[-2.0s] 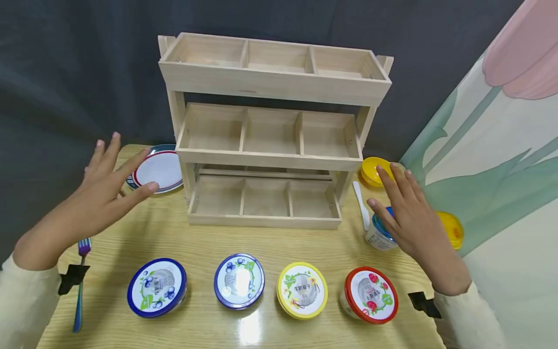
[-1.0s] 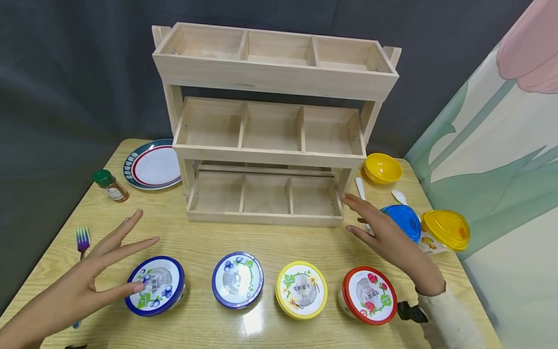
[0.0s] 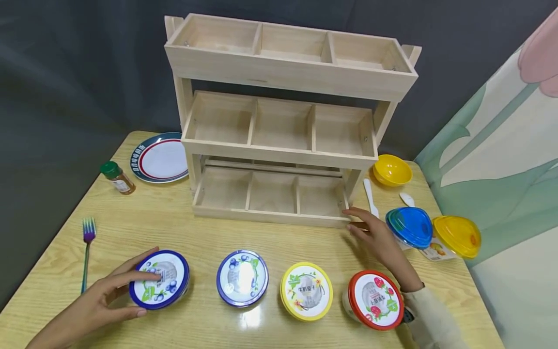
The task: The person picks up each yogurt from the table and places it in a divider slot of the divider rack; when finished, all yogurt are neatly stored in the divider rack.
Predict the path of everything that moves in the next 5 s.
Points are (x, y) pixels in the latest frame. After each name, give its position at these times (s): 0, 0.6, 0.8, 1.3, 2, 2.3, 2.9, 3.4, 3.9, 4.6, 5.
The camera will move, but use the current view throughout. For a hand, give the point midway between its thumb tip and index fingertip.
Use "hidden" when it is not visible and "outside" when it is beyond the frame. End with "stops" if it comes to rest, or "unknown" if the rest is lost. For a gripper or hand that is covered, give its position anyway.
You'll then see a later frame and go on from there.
blue-lidded yogurt cup: (160, 280) (160, 280) (160, 280) (167, 273) (182, 244) (199, 222) (207, 154) (212, 121) (216, 114) stops
left hand: (159, 291) (157, 293) (157, 293) (167, 285) (180, 261) (196, 241) (207, 176) (215, 141) (220, 129) (224, 123) (222, 122)

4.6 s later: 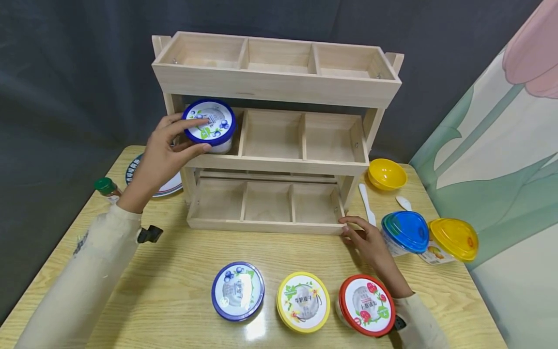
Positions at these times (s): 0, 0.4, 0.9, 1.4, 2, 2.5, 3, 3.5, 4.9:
left hand: (214, 134) (212, 133) (193, 137) (169, 191) (199, 264) (215, 289) (228, 303) (234, 306) (235, 311)

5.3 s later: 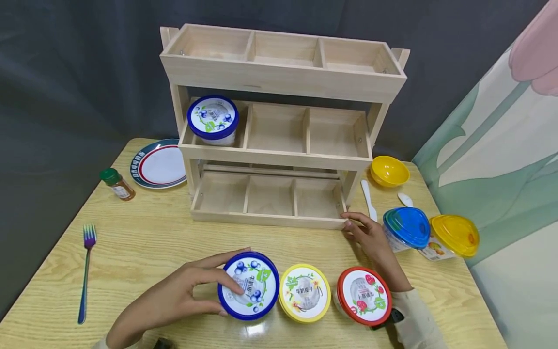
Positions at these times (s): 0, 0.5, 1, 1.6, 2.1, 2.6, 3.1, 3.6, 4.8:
blue-lidded yogurt cup: (248, 286) (265, 262) (271, 214) (276, 164) (278, 133) (280, 124) stops
left hand: (242, 303) (258, 283) (262, 236) (271, 187) (278, 154) (284, 140) (288, 136) (289, 134) (276, 254)

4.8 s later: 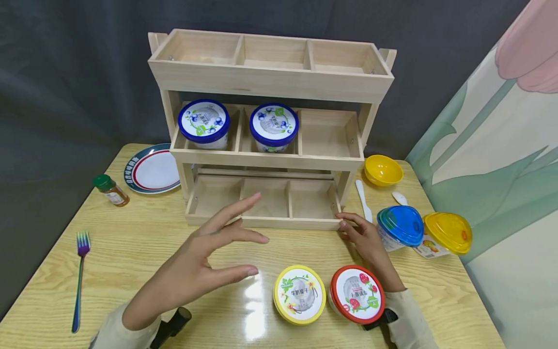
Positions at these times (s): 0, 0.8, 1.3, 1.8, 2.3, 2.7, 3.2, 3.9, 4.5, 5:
yellow-lidded yogurt cup: (299, 295) (299, 295) (299, 295) (301, 294) (301, 295) (297, 300) (280, 307) (243, 250) (226, 211) (217, 195)
left hand: (267, 255) (293, 315) (298, 320) (301, 316) (302, 318) (295, 324) (274, 331) (238, 276) (225, 232) (218, 211)

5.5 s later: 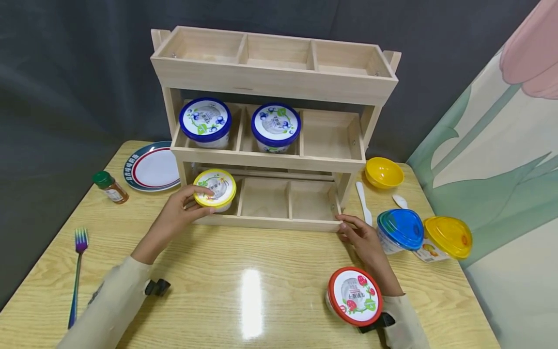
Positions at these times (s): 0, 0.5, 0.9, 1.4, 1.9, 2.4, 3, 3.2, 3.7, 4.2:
left hand: (219, 202) (221, 203) (216, 206) (201, 219) (193, 214) (194, 211) (199, 213) stops
right hand: (346, 220) (347, 220) (347, 222) (360, 238) (363, 270) (368, 292) (367, 309) stops

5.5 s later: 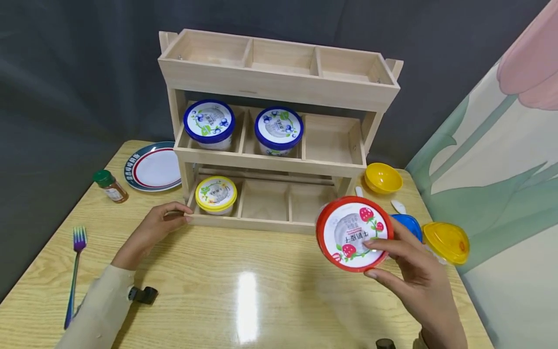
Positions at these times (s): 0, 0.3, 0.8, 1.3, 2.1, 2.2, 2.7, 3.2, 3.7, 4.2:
red-lidded yogurt cup: (355, 234) (364, 195) (352, 144) (346, 137) (341, 141) stops
right hand: (373, 258) (381, 219) (366, 164) (359, 153) (358, 149) (359, 150) (370, 178) (410, 217) (467, 241) (476, 247)

